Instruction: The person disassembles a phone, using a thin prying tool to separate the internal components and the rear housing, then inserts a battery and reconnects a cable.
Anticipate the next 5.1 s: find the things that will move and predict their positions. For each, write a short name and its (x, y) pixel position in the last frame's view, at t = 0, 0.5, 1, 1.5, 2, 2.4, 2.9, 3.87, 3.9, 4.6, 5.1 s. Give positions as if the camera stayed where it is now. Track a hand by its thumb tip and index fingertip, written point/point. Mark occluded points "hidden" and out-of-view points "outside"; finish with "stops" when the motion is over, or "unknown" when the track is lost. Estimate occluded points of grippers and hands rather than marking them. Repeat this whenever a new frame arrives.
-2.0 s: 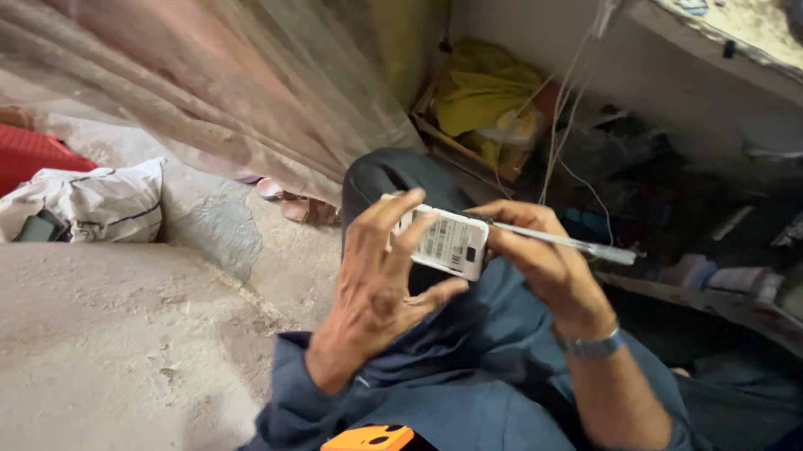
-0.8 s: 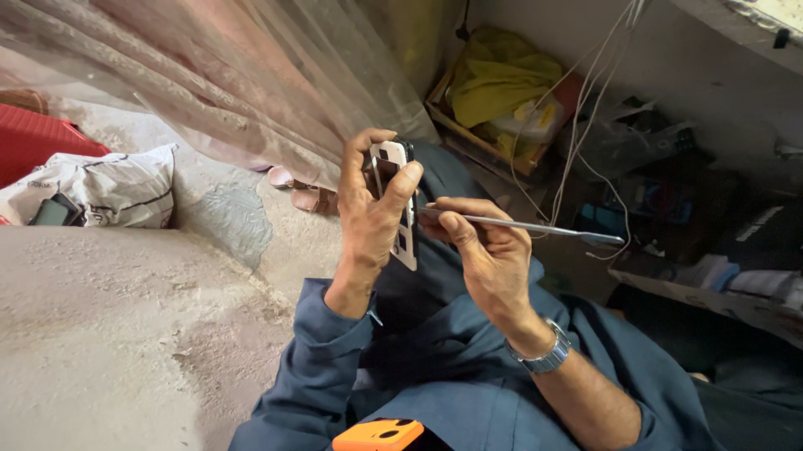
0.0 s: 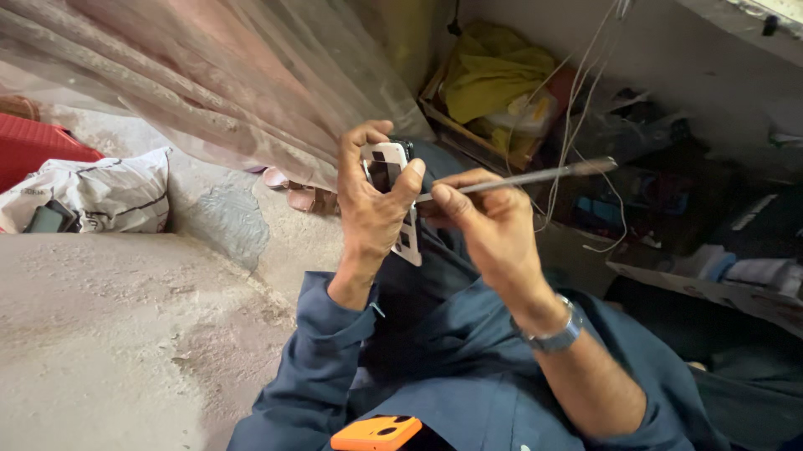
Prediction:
phone body with exposed blue circuit board: (406, 182) (409, 184) (409, 179) (410, 185) (411, 183) (409, 185) (429, 195) outside outside (684, 166) (623, 208)
white phone rear housing frame: (393, 202) (396, 201) (392, 200) (392, 201) (395, 203) (389, 203) (413, 216) (430, 211) (432, 211) (405, 225) (405, 225)
thin metal prying tool: (517, 180) (518, 191) (515, 235) (521, 224) (510, 241) (500, 199) (506, 226) outside outside outside outside
left hand: (418, 166)/(385, 139) (419, 163)/(386, 138) (418, 161)/(382, 138) (423, 165)/(377, 140) (425, 166)/(377, 148) (420, 163)/(378, 139) (442, 179)/(410, 141) (429, 221)/(424, 157) (430, 222)/(425, 156) (670, 159)/(673, 130) (629, 193)/(648, 166)
right hand: (443, 192)/(437, 189) (450, 194)/(442, 194) (432, 211)/(440, 204) (438, 209)/(440, 205) (434, 215)/(441, 210) (450, 202)/(442, 203) (446, 197)/(429, 188) outside outside outside/(788, 222) outside

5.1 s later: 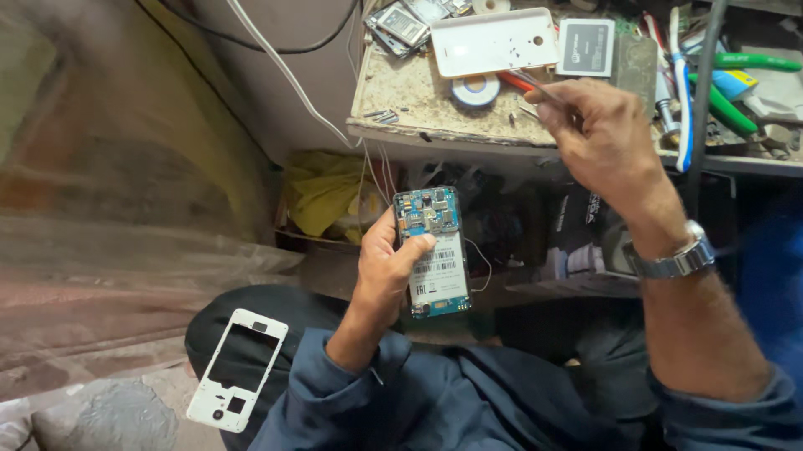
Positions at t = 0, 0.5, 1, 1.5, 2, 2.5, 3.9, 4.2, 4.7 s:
thin metal prying tool: (542, 91) (526, 98) (449, 207) (444, 203) (446, 187) (436, 188) (434, 214) (511, 160) (515, 161)
tiny phone camera module: (512, 119) hidden hidden hidden hidden hidden hidden hidden (464, 211)
right hand: (538, 111)/(535, 97) (513, 136)/(519, 129) (444, 216)/(443, 200) (443, 219)/(443, 203) (438, 224)/(439, 206) (441, 222)/(437, 199) (434, 234)/(438, 212) (468, 214)/(455, 211) (481, 212)/(464, 216)

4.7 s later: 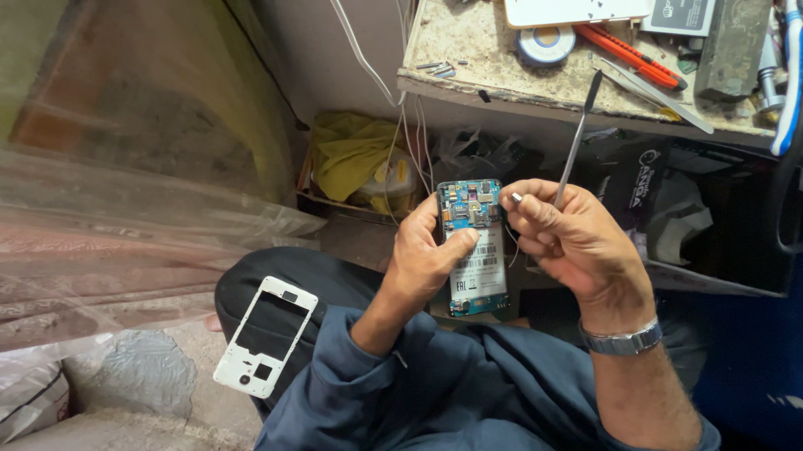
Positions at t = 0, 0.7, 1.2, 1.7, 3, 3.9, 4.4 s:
phone body with exposed blue circuit board: (473, 247) (469, 267) (468, 266) (468, 263) (469, 261) (476, 254) (476, 254)
thin metal prying tool: (575, 147) (516, 203) (511, 208) (485, 219) (479, 216) (514, 160) (514, 156)
left hand: (475, 231)/(478, 207) (472, 250)/(484, 227) (469, 249)/(483, 225) (471, 247)/(481, 221) (472, 247)/(479, 225) (476, 241)/(481, 212) (477, 241)/(480, 214)
right hand: (529, 200)/(508, 201) (497, 217)/(493, 203) (503, 219)/(487, 198) (497, 226)/(489, 201) (489, 221)/(486, 201) (488, 207)/(488, 185) (487, 206)/(485, 188)

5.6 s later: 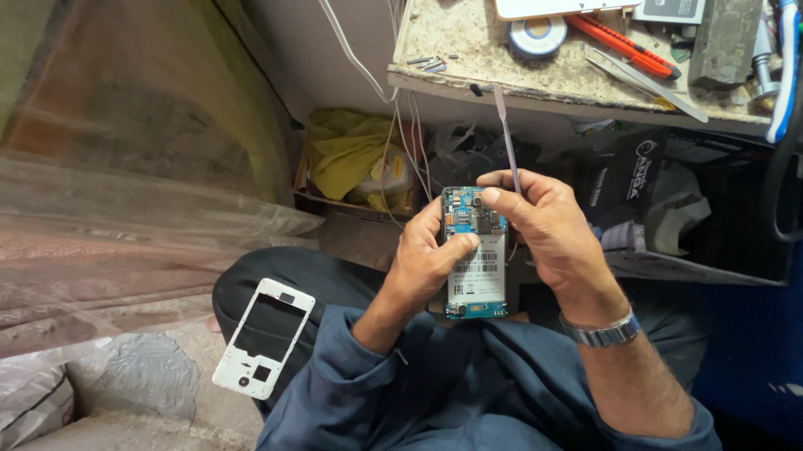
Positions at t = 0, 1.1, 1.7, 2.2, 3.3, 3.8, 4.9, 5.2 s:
phone body with exposed blue circuit board: (476, 252) (470, 248) (468, 243) (466, 244) (455, 238) stops
thin metal prying tool: (509, 148) (558, 152) (554, 226) (543, 242) (588, 316) (574, 320) (578, 314) (579, 310)
tiny phone camera module: (477, 202) (467, 194) (465, 190) (467, 194) (445, 187) stops
left hand: (473, 239)/(478, 211) (467, 231)/(475, 207) (468, 211)/(475, 199) (468, 214)/(473, 202) (451, 204)/(458, 198) stops
right hand: (487, 196)/(481, 184) (532, 188)/(517, 186) (524, 262)/(508, 262) (506, 280)/(497, 284) (519, 276)/(518, 258) (507, 277)/(509, 260) stops

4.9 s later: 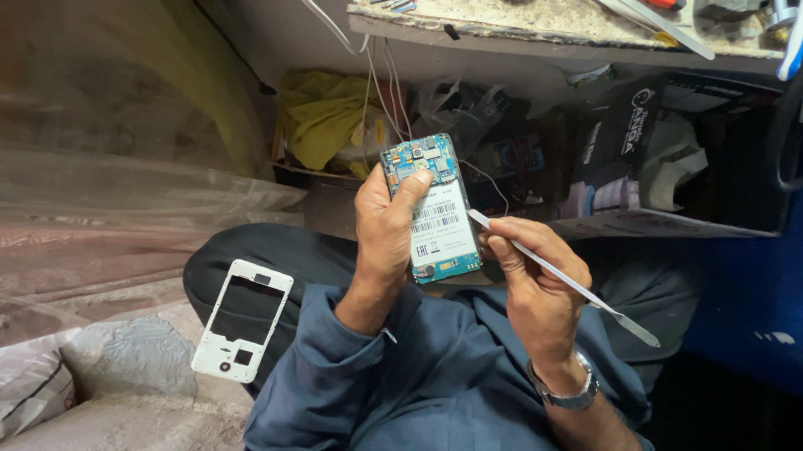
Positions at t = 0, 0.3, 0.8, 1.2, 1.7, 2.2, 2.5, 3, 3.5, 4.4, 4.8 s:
phone body with exposed blue circuit board: (432, 208) (432, 208) (434, 209) (432, 209) (431, 210) (429, 208) (428, 207) (425, 205) (419, 202) (376, 275) (278, 322)
thin metal prying tool: (563, 278) (564, 274) (563, 270) (559, 265) (557, 264) (570, 280) (571, 284) (568, 295) (582, 304) hidden hidden
left hand: (425, 172)/(430, 163) (426, 173)/(432, 163) (426, 175)/(433, 164) (424, 175)/(431, 164) (423, 174)/(430, 162) (422, 172)/(429, 160) (422, 173)/(430, 160) (418, 171)/(423, 160) (412, 166)/(418, 154) (365, 249)/(375, 234) (249, 298)/(250, 270)
right hand: (491, 239)/(493, 223) (492, 240)/(491, 223) (492, 238)/(492, 218) (490, 236)/(490, 217) (491, 235)/(488, 216) (501, 249)/(496, 232) (498, 251)/(494, 235) (497, 258)/(492, 246) (509, 265)/(501, 252) (566, 64)/(576, 58) (309, 274)/(313, 236)

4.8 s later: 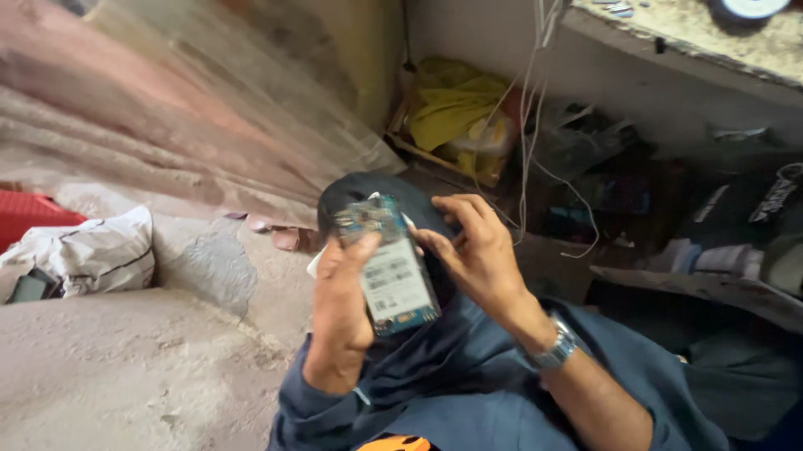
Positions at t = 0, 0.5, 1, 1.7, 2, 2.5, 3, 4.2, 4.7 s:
phone body with exposed blue circuit board: (388, 266) (338, 260) (443, 232) (547, 222) (548, 225) (543, 233) (542, 245) (546, 275) (547, 284)
white phone rear housing frame: (321, 259) (391, 239) (585, 196) (552, 214) (545, 221) (546, 229) (543, 239) (547, 271) (547, 280)
left hand: (372, 235)/(377, 212) (312, 233)/(323, 207) (404, 191)/(434, 162) (516, 195)/(531, 150) (524, 201)/(544, 155) (517, 193)/(556, 169) (523, 181)/(539, 183) (560, 244)/(556, 242) (545, 241)/(548, 245)
right hand: (422, 234)/(437, 201) (417, 231)/(425, 214) (626, 226)/(622, 217) (570, 273)/(569, 254) (559, 277)/(548, 274) (573, 274)/(556, 263) (577, 283)/(554, 272) (563, 267)/(549, 260) (553, 270)/(550, 263)

